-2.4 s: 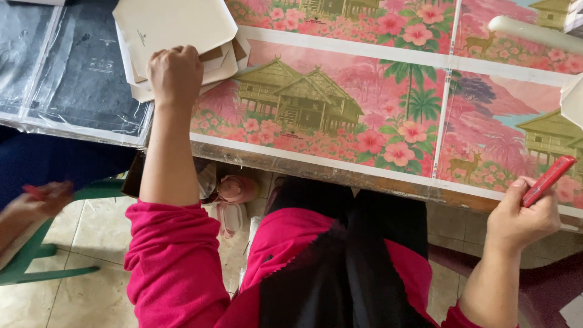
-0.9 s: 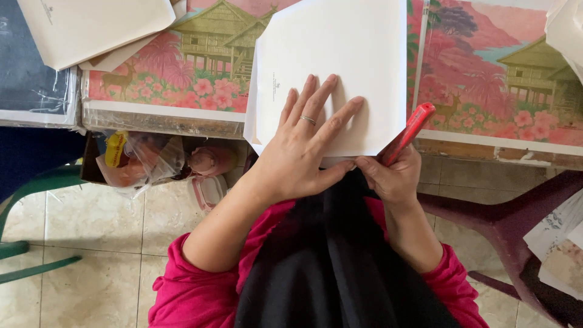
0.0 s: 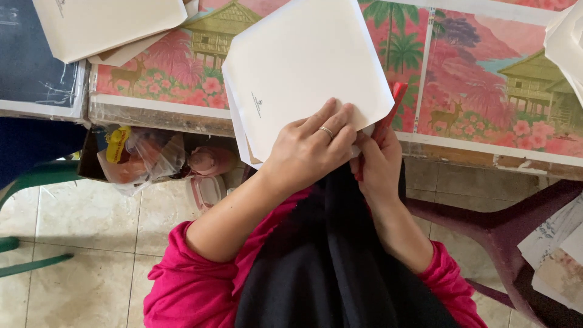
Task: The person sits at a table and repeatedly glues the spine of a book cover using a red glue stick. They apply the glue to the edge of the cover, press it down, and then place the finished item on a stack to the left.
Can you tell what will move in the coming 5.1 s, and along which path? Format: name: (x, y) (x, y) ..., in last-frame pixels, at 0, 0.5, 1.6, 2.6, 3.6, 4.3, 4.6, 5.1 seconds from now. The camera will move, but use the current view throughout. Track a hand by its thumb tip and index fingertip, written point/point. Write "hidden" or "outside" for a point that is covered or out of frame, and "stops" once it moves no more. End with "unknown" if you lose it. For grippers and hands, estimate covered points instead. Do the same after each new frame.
red stick tool: (384, 123) (471, 136) (447, 186) (507, 166) (433, 146) (445, 184) (418, 199) (402, 200)
cream paper-covered square board: (308, 80) (165, 11) (184, 19) stops
cream paper-covered square board: (239, 128) (384, 93) (387, 118) (379, 91) (388, 89) (350, 39) (377, 120) (380, 125)
left hand: (350, 136)/(350, 128) outside (421, 169)/(427, 170) (423, 155)/(452, 131) (372, 133)/(377, 113) (324, 31)/(314, 19) (428, 121)/(454, 106) (458, 146)/(480, 134)
right hand: (358, 136)/(360, 135) (449, 138)/(453, 139) (444, 183)/(446, 178) (501, 180)/(521, 161) (429, 161)/(443, 136) (441, 196)/(445, 179) (415, 199)/(411, 196) (370, 189)/(383, 184)

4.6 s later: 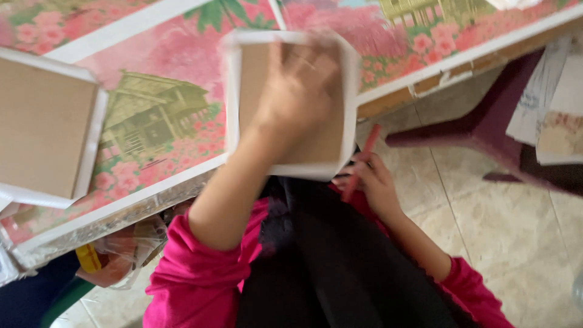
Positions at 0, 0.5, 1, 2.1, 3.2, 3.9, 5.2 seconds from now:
red stick tool: (362, 162) (345, 174) (424, 122) (362, 96) (436, 115) (432, 26) (420, 77)
cream paper-covered square board: (32, 126) (32, 126) (32, 126) (32, 126) (32, 126) (32, 126) (91, 90)
cream paper-covered square board: (291, 102) (298, 105) (306, 95) (300, 68) (327, 82) outside outside
left hand: (320, 91)/(336, 62) (355, 105)/(372, 79) (351, 118)/(356, 93) (272, 123)/(270, 101) (221, 120)/(224, 108) (241, 134)/(249, 122) (10, 185)/(31, 208)
right hand: (358, 165)/(355, 162) (309, 180)/(321, 168) (418, 143)/(419, 114) (368, 114)/(373, 93) (427, 126)/(396, 99) (402, 51)/(405, 41) (411, 86)/(411, 91)

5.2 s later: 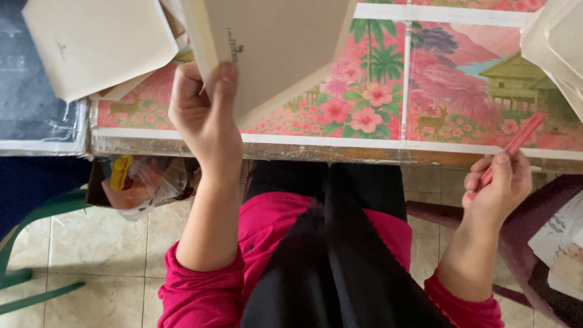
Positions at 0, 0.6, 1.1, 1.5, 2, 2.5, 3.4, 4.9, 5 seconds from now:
red stick tool: (510, 150) (374, 197) (360, 209) (460, 159) (452, 150) (354, 157) (467, 182) (397, 149) (363, 162)
cream paper-covered square board: (269, 36) (414, 125) (402, 117) (390, 100) (394, 103) (394, 103) (394, 155) (385, 93) (386, 92)
left hand: (227, 68)/(219, 94) (461, 152)/(482, 135) (463, 129)/(470, 117) (417, 147)/(451, 128) (370, 164)/(408, 110) (405, 125)/(409, 113) (432, 181)/(452, 165) (357, 143)/(359, 121) (349, 136)/(359, 121)
right hand: (500, 154)/(496, 159) (405, 184)/(408, 173) (339, 204)/(362, 186) (462, 173)/(474, 150) (449, 164)/(462, 146) (356, 176)/(363, 151) (426, 182)/(445, 172) (397, 168)/(405, 140) (375, 180)/(380, 154)

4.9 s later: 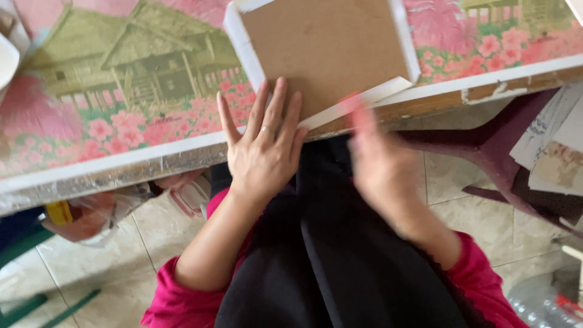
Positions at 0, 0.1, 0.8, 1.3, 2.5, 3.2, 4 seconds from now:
red stick tool: (356, 114) (320, 136) (474, 123) (421, 137) (514, 71) (525, 60) (454, 135)
cream paper-covered square board: (323, 46) (326, 44) outside (337, 39) outside outside hidden
cream paper-covered square board: hidden hidden outside outside outside hidden (359, 118)
left hand: (305, 122)/(300, 93) (293, 115)/(300, 94) (246, 65)/(248, 47) (285, 119)/(269, 100) (25, 78)/outside outside (417, 146)/(441, 123)
right hand: (361, 135)/(362, 104) (340, 154)/(337, 125) (458, 126)/(455, 116) (414, 140)/(403, 121) (508, 47)/(506, 35) (498, 52)/(496, 46) (408, 132)/(467, 112)

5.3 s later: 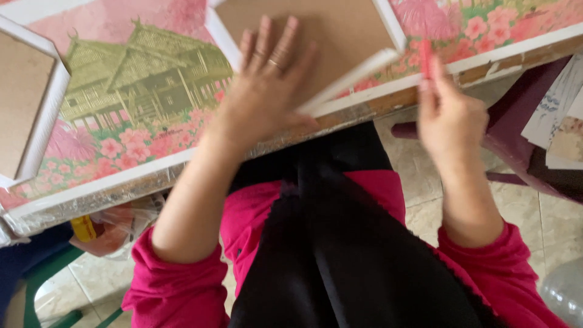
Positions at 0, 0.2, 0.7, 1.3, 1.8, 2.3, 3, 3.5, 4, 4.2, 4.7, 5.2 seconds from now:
red stick tool: (427, 67) (333, 113) (392, 66) (352, 150) (404, 131) (470, 116) (388, 86) (335, 110) (393, 81) (410, 100) (389, 155) outside
cream paper-covered square board: (305, 32) (298, 32) (301, 31) (273, 85) (325, 106) (306, 81) (295, 48) (293, 48) (290, 48) (307, 59) (312, 44) outside
left hand: (318, 122)/(320, 42) (304, 108)/(310, 45) (304, 76)/(313, 49) (262, 41)/(249, 5) (384, 108)/(404, 81) (366, 136)/(389, 80) (331, 89)/(367, 67) (282, 112)/(283, 89) (281, 92)/(275, 96) (343, 138)/(360, 100) (242, 112)/(232, 102) (333, 167)/(340, 168)
right hand: (414, 86)/(425, 58) (343, 132)/(338, 103) (389, 82)/(395, 51) (356, 166)/(341, 159) (364, 129)/(399, 96) (446, 128)/(471, 98) (387, 109)/(398, 79) (343, 135)/(333, 104) (397, 103)/(403, 72) (410, 118)/(421, 92) (369, 159)/(358, 146) outside

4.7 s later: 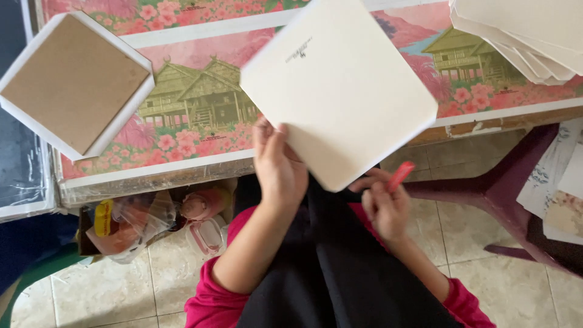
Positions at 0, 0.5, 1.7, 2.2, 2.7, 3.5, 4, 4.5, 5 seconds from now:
red stick tool: (394, 181) outside (504, 158) (472, 164) (438, 170) (421, 125) (352, 156) (385, 125) (428, 171)
cream paper-covered square board: (339, 91) (564, 18) outside outside hidden hidden hidden hidden hidden
cream paper-covered square board: (76, 85) (76, 85) (197, 69) (372, 128) (367, 127) (352, 94) (351, 88) (349, 91) (307, 77)
left hand: (280, 128)/(274, 119) (346, 184)/(352, 186) (165, 109)/(153, 98) (392, 174)/(391, 182) (408, 152)/(426, 135) (375, 134)/(401, 113) (332, 137)/(335, 116) (333, 143)/(332, 117) (305, 69)/(295, 45)
right hand: (378, 183)/(369, 172) outside (507, 148)/(506, 140) (405, 168)/(411, 160) (403, 164)/(440, 147) (424, 145)/(429, 123) (357, 179)/(360, 151) (392, 146)/(396, 123) (421, 186)/(413, 173)

